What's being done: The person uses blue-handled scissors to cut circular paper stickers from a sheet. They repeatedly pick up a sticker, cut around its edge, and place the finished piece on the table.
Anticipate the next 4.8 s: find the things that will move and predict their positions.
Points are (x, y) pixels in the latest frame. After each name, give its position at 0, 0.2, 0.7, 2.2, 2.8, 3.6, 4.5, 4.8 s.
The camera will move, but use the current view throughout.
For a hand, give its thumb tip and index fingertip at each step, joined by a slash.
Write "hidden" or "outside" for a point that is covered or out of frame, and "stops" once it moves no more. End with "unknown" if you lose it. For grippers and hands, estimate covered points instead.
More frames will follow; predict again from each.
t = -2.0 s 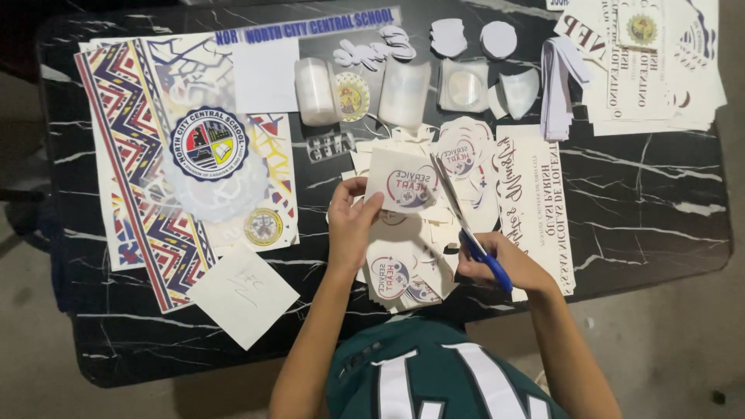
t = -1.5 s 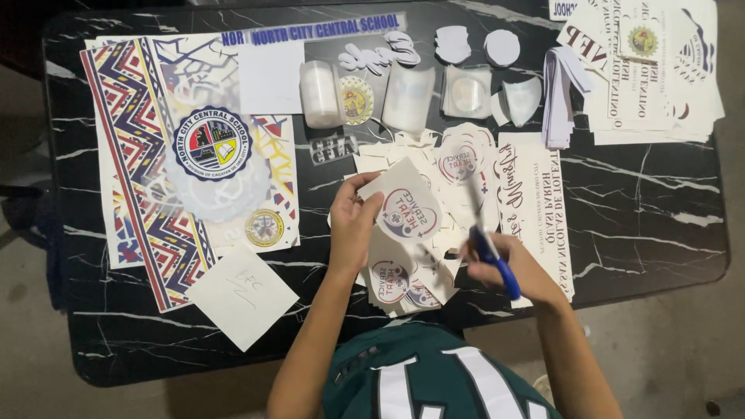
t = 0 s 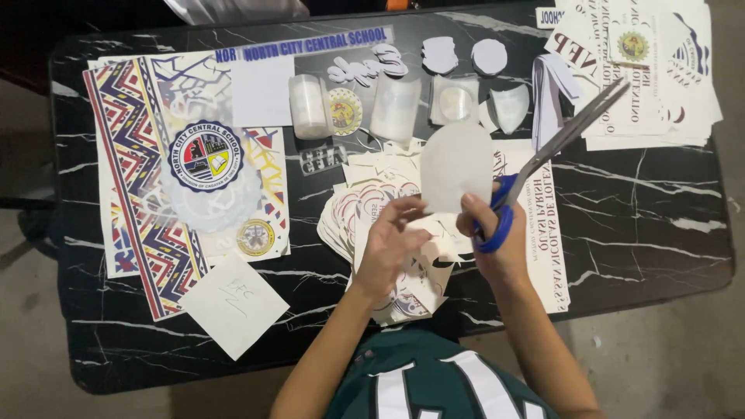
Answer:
blue-handled scissors: (530, 171) (510, 180) (502, 195) (452, 245) (438, 232) (437, 229) (444, 233) (452, 236)
Heart Service paper sticker: (456, 169) (440, 209) (429, 231) (401, 187) (400, 187) (402, 188) (404, 188) (405, 194)
left hand: (422, 238)/(421, 199) (421, 227)/(411, 195) (419, 239)/(418, 227) (412, 196)/(394, 171) (417, 198)/(393, 174) (421, 198)/(391, 177) (423, 203)/(393, 173) (425, 211)/(405, 171)
right hand: (468, 197)/(472, 197) (466, 222)/(470, 213) (466, 228)/(462, 223) (436, 266)/(439, 266) (430, 259)/(427, 263) (431, 255)/(429, 267) (429, 259)/(442, 270) (444, 267)/(452, 276)

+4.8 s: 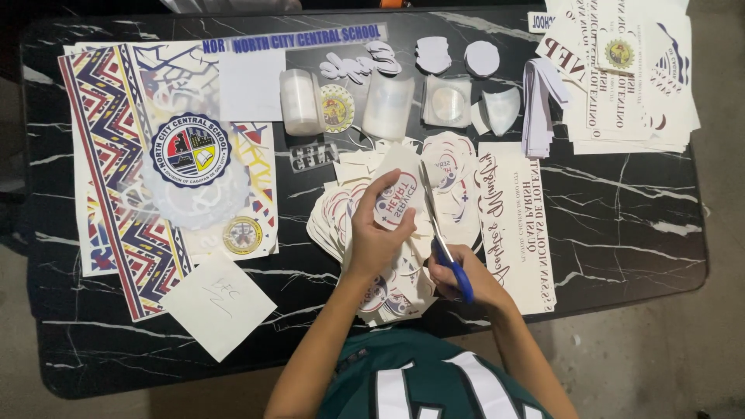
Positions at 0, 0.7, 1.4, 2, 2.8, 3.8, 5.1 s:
blue-handled scissors: (440, 239) (447, 242) (441, 247) (446, 256) (446, 254) (451, 259) (460, 246)
Heart Service paper sticker: (396, 196) (400, 203) (390, 199) (389, 206) (398, 211) (400, 223) (401, 214)
left hand: (414, 213)/(396, 173) (417, 217)/(407, 178) (399, 199)/(370, 159) (405, 202)/(378, 154) (415, 215)/(398, 163) (419, 233)/(409, 164) (404, 204)/(406, 189)
right hand: (432, 269)/(440, 278) (444, 275)/(448, 280) (434, 283)/(441, 285) (441, 299)/(452, 293) (441, 292)/(453, 294) (449, 309)/(466, 293) (439, 272)/(447, 272)

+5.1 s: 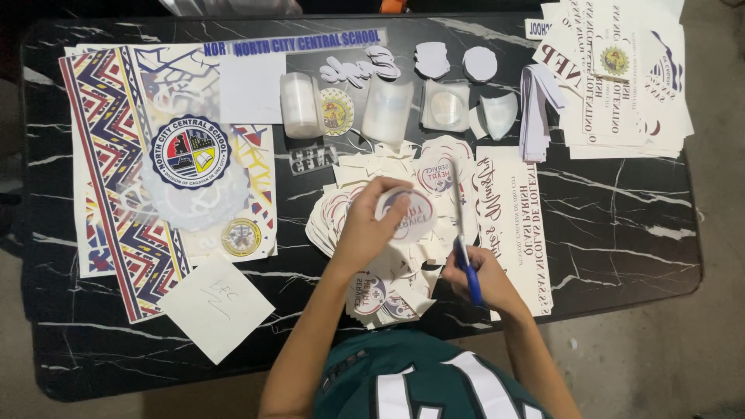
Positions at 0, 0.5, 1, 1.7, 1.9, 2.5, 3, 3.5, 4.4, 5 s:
blue-handled scissors: (463, 247) (494, 206) (472, 230) (460, 236) (462, 238) (466, 244) (467, 249) (469, 249) (479, 243) (453, 257)
Heart Service paper sticker: (405, 214) (436, 216) (415, 193) (417, 198) (418, 202) (418, 204) (419, 206) (420, 206) (407, 197) (406, 198)
left hand: (409, 204)/(410, 190) (437, 224)/(431, 210) (415, 202)/(417, 194) (417, 206)/(420, 197) (418, 206)/(421, 195) (419, 213)/(420, 199) (420, 214)/(423, 201) (421, 213)/(424, 200) (407, 205)/(407, 189) (409, 200)/(403, 193)
right hand: (442, 273)/(450, 274) (459, 226)/(461, 223) (449, 252)/(443, 236) (455, 278)/(437, 263) (460, 280)/(441, 269) (463, 283)/(448, 283) (461, 289)/(465, 292) (462, 287)/(470, 293) (464, 284)/(467, 284) (451, 296)/(441, 295)

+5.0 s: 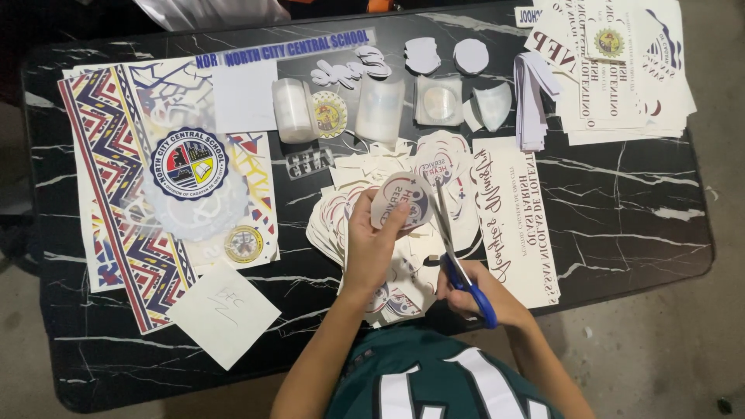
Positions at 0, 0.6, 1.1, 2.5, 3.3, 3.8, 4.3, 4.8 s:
blue-handled scissors: (454, 258) (454, 253) (453, 253) (457, 255) (458, 257) (471, 261) (446, 240) (456, 233)
Heart Service paper sticker: (402, 203) (404, 208) (404, 208) (405, 216) (401, 218) (425, 167) (432, 154) (432, 154)
left hand: (404, 205)/(398, 198) (409, 211)/(404, 204) (410, 211)/(403, 204) (424, 223)/(420, 212) (418, 227)/(414, 213) (426, 170)/(423, 154) (422, 175)/(415, 156) (394, 215)/(386, 194)
right hand: (453, 299)/(445, 297) (455, 294)/(447, 293) (449, 292)/(450, 293) (457, 306)/(463, 303) (447, 299)/(470, 300) (451, 280)/(461, 284) (426, 262)/(451, 260) (431, 250)/(442, 255)

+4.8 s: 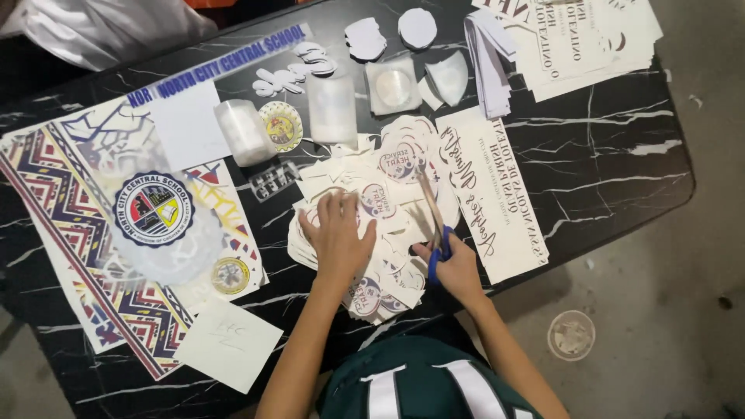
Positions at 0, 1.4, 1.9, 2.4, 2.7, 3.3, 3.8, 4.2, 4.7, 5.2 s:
blue-handled scissors: (438, 227) (431, 228) (430, 263) (443, 248) (445, 249) (450, 246) (454, 247) (453, 244) (463, 237) (467, 241)
Heart Service paper sticker: (376, 200) (357, 217) (363, 223) (381, 223) (381, 222) (387, 221) (386, 221) (387, 217) (403, 219) (407, 224)
left hand: (371, 223)/(359, 203) (361, 226)/(359, 216) (380, 232)/(374, 219) (402, 232)/(394, 220) (403, 231)/(399, 221) (407, 226)/(401, 213) (414, 221)/(408, 213) (415, 219)/(408, 214) (433, 228)/(417, 207) (435, 234)/(420, 213)
right hand: (415, 250)/(428, 251) (417, 251)/(420, 252) (440, 310)/(415, 288) (454, 289)/(425, 276) (455, 290)/(427, 276) (462, 289)/(440, 284) (460, 291)/(454, 286) (454, 282)/(456, 285) (473, 282)/(464, 279) (468, 285)/(467, 280)

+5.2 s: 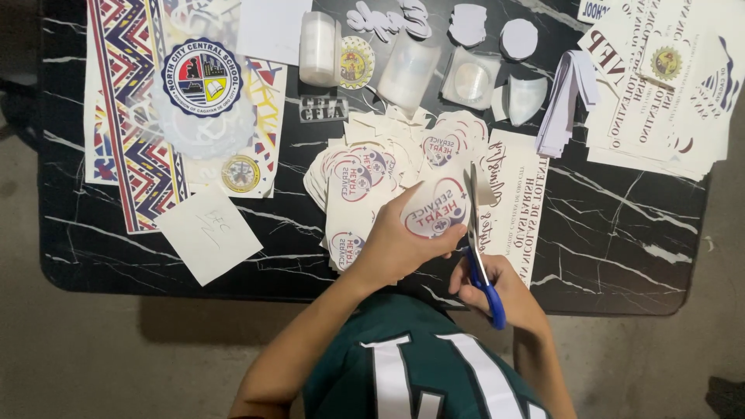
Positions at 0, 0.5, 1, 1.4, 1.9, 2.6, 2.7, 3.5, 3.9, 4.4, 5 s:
blue-handled scissors: (477, 254) (481, 251) (482, 259) (481, 266) (477, 264) (474, 268) (475, 263) (435, 246) (427, 254) (433, 250) (433, 250)
Heart Service paper sticker: (436, 209) (431, 212) (428, 219) (425, 225) (423, 228) (421, 224) (419, 220) (425, 189) (440, 179) hidden hidden
stack of cut Heart Service stickers: (451, 140) (451, 140) (451, 140) (451, 140) (451, 140) (451, 140) (451, 140) (451, 140) (451, 140) (461, 156) (463, 148)
left hand: (462, 230)/(455, 205) (453, 215)/(453, 199) (443, 215)/(446, 204) (439, 223)/(437, 218) (436, 231)/(435, 225) (432, 235)/(421, 231) (430, 230)/(424, 226) (429, 200)/(428, 175) (429, 181)/(435, 165) (446, 193)/(452, 115) (451, 160)/(450, 139)
right hand: (460, 293)/(458, 290) (461, 287)/(465, 292) (466, 300)/(472, 301) (470, 314)/(487, 304) (465, 314)/(484, 306) (459, 312)/(474, 306) (458, 304)/(471, 303) (435, 268)/(441, 271) (428, 281)/(437, 283) (459, 161)/(482, 130) (458, 170)/(469, 151)

